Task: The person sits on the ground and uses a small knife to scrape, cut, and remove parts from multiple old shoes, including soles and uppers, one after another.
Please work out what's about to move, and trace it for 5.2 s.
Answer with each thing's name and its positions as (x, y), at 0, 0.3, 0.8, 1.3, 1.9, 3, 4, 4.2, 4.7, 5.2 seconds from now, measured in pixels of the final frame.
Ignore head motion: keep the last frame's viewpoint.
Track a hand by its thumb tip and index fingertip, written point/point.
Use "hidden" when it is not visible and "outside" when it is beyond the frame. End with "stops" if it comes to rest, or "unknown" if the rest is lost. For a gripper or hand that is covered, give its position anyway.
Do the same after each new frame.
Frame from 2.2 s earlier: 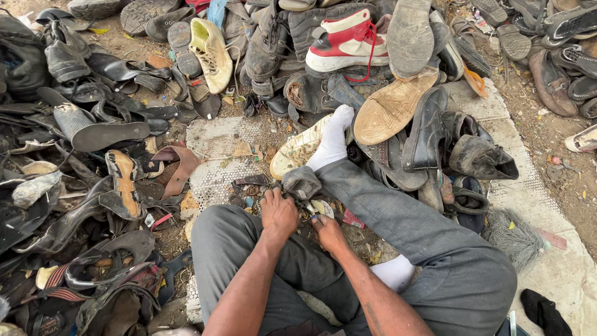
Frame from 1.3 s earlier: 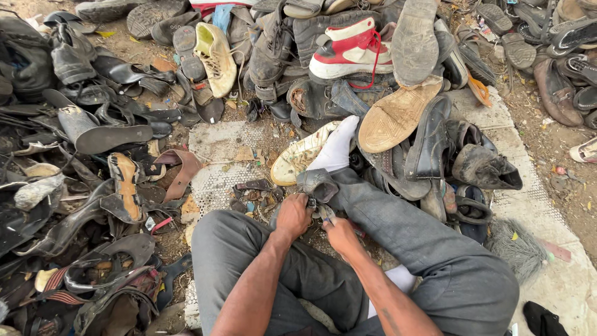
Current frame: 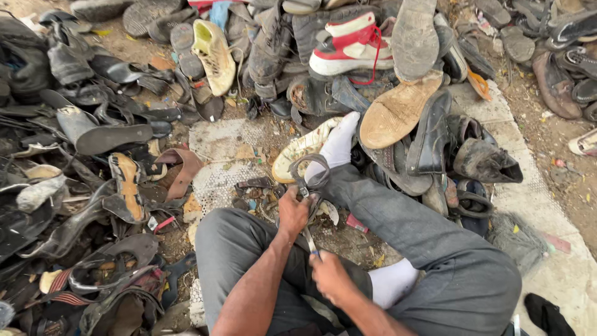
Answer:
small knife with blue handle: (311, 245) (306, 237) (306, 252) hidden hidden hidden (291, 204) (293, 209) (301, 222) hidden
worn gray strapped sandal: (308, 179) (300, 173) (314, 208) (329, 205) (319, 188) (300, 165) (262, 163) (261, 164) (255, 158) (249, 158)
left hand: (313, 195)/(304, 194) (308, 188)/(306, 188) (302, 228)/(303, 212) (331, 214)/(325, 213) (312, 191)/(311, 191) (298, 173)/(295, 162) (257, 156)/(264, 173) (246, 162)/(257, 167) (269, 166)/(259, 177) (262, 173)/(254, 182)
right hand: (313, 258)/(315, 267) (304, 246)/(302, 251) (309, 259)/(306, 266) (332, 243)/(326, 245) (325, 220)/(322, 216) (306, 192)/(310, 191) (291, 211)/(296, 218) (288, 215)/(290, 213) (300, 225)/(304, 227) (270, 168)/(266, 156)

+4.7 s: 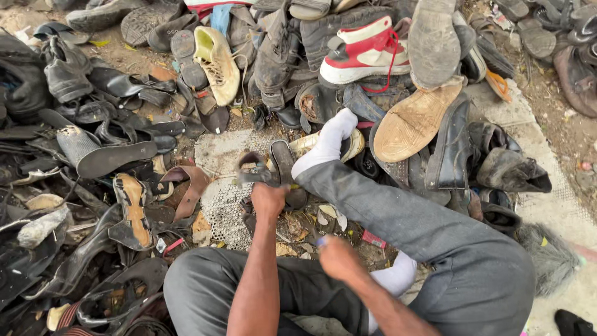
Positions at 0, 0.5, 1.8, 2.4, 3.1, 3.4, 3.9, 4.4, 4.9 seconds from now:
small knife with blue handle: (320, 241) hidden hidden (316, 216) (297, 220) (290, 222) (304, 224) (320, 219) (310, 217)
worn gray strapped sandal: (271, 173) (265, 174) (266, 194) (253, 205) (249, 207) (195, 198) (279, 170) stops
left hand: (286, 181)/(275, 193) (278, 189)/(270, 198) (277, 199)/(269, 207) (253, 203)/(256, 201) (256, 213)/(251, 208) (228, 199)/(225, 205) (287, 190)/(279, 191) (286, 193)/(278, 193) (288, 188)/(275, 188)
right hand: (320, 245)/(323, 245) (288, 185)/(283, 172) (307, 208)/(304, 204) (323, 219)/(318, 211) (286, 224)/(287, 220) (289, 223)/(291, 222) (306, 228)/(305, 226) (319, 221)/(323, 222) (312, 222)/(313, 228)

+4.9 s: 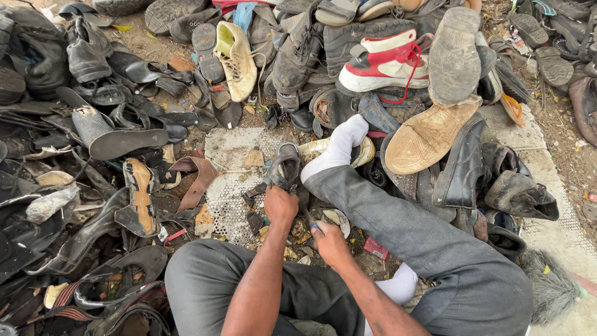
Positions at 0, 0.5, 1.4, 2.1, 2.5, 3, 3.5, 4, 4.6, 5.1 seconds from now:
small knife with blue handle: (312, 224) (317, 221) (327, 216) (391, 175) (503, 104) (480, 119) (347, 154) (362, 167) (336, 156) (311, 167)
worn gray strapped sandal: (285, 172) (286, 174) (291, 220) hidden hidden hidden hidden hidden hidden hidden
tan and cream shoe sole: (430, 136) (430, 136) (430, 136) (432, 137) (488, 74) (348, 143) (281, 181) (306, 193) (300, 200) (275, 197)
dark shoe upper with orange patch: hidden hidden hidden hidden hidden (360, 154) (293, 206) (315, 213) (303, 223) (292, 211)
left hand: (293, 192)/(279, 191) (295, 195)/(278, 200) (253, 179)/(251, 176) (265, 178)/(262, 177) (267, 179)/(265, 179) (261, 172)/(257, 165) (286, 184)/(287, 182) (303, 210)/(301, 195) (321, 176)/(310, 190) (285, 145)/(282, 164)
right hand: (313, 229)/(313, 235) (313, 237)/(313, 227) (315, 234)/(322, 227) (396, 184)/(413, 172) (487, 94)/(504, 85) (425, 126)/(441, 136) (326, 170)/(338, 170) (350, 177)/(342, 181) (328, 165)/(324, 172) (299, 173)/(305, 164)

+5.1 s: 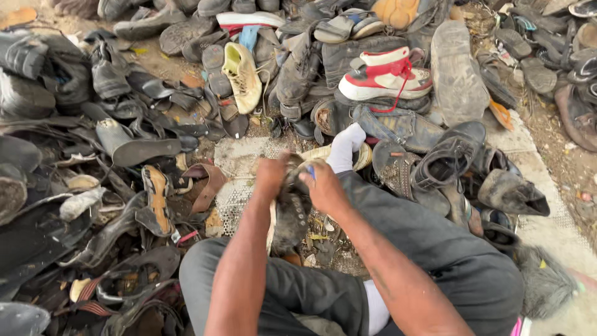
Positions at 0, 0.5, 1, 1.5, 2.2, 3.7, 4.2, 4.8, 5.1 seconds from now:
small knife with blue handle: (311, 171) (320, 212) (321, 225) hidden hidden hidden (327, 234) stops
tan and cream shoe sole: (278, 201) (277, 194) (273, 201) (276, 187) (267, 197) (267, 192) (194, 147) (261, 204) (275, 205)
dark shoe upper with orange patch: (294, 215) (291, 218) (300, 213) (294, 229) (297, 220) (288, 244) (318, 278) (472, 146) (516, 177)
left hand: (286, 152)/(283, 171) (270, 155)/(270, 172) (264, 174)/(253, 176) (262, 153)/(261, 171) (235, 154)/(224, 161) (250, 194)/(249, 201) (174, 150)/(174, 157) (229, 188)/(241, 189) (249, 182)/(251, 195)
right hand: (300, 177)/(306, 168) (314, 208)/(313, 196) (322, 223)/(325, 222) (303, 218)/(296, 220) (312, 206)/(307, 212) (298, 263)/(297, 258) (327, 280)/(338, 272) (487, 175)/(483, 172) (528, 183)/(515, 174)

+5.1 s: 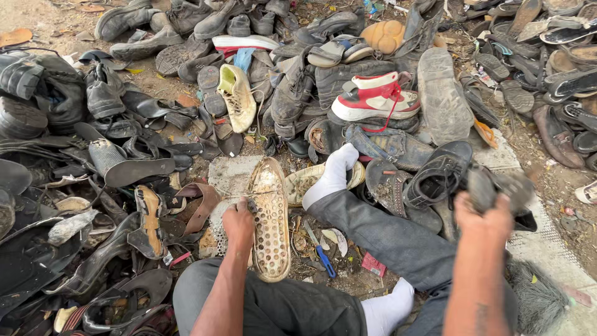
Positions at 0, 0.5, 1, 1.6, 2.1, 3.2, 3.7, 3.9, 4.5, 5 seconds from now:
tan and cream shoe sole: (269, 219) (278, 213) (342, 237) hidden hidden hidden hidden hidden hidden hidden
dark studded sandal: (395, 191) (395, 191) (395, 191) (388, 188) (349, 165) (128, 219) hidden hidden hidden hidden
blue-gray slip-on shoe: (388, 146) (388, 146) (388, 146) (388, 146) (388, 146) (388, 146) (383, 135) (351, 159) (306, 193) (291, 127)
left hand: (242, 197)/(244, 210) (250, 195)/(255, 203) (214, 192)/(230, 201) (257, 197)/(260, 203) (280, 194)/(283, 192) (224, 205)/(220, 202) (269, 204)/(267, 199) (287, 206)/(283, 202) (314, 232)/(291, 213) (311, 133)/(319, 130)
right hand: (508, 195)/(496, 187) (296, 189)/(315, 176) (335, 222)/(328, 215) (375, 178)/(365, 162) (394, 155)/(396, 148) (348, 205)/(350, 204) (385, 151)/(393, 136) (363, 154)/(361, 147) (314, 194)/(312, 188) (320, 259)/(317, 246)

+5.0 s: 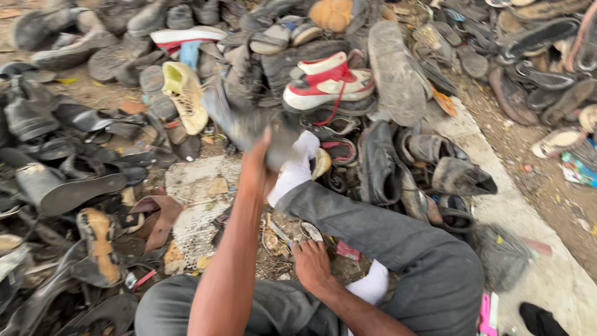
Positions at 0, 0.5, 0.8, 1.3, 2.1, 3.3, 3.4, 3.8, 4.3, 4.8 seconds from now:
small knife with blue handle: (285, 239) (334, 214) (376, 186) (255, 253) (296, 254) hidden hidden (289, 240) (291, 258) (292, 273)
blue-gray slip-on shoe: (247, 126) (251, 140) stops
black leather lace-up shoe: (379, 163) (379, 163) (383, 161) (247, 219) (258, 230) (283, 231) (282, 228) (280, 228) (281, 230) (281, 233)
left hand: (267, 130)/(277, 126) (269, 189)/(267, 202) (253, 209)/(249, 222) (250, 222)/(251, 225) (269, 261)/(263, 258) (284, 242)/(282, 243) (285, 243)/(281, 242) (284, 237)/(279, 241) (282, 236)/(279, 239) (284, 237)/(279, 234)
right hand: (299, 255)/(295, 243) (322, 231)/(325, 221) (368, 199)/(380, 197) (253, 258)/(260, 237) (304, 250)/(306, 245) (299, 245)/(300, 243) (304, 252)/(304, 250) (299, 252)/(301, 250) (297, 253)/(298, 250) (295, 273)/(298, 275)

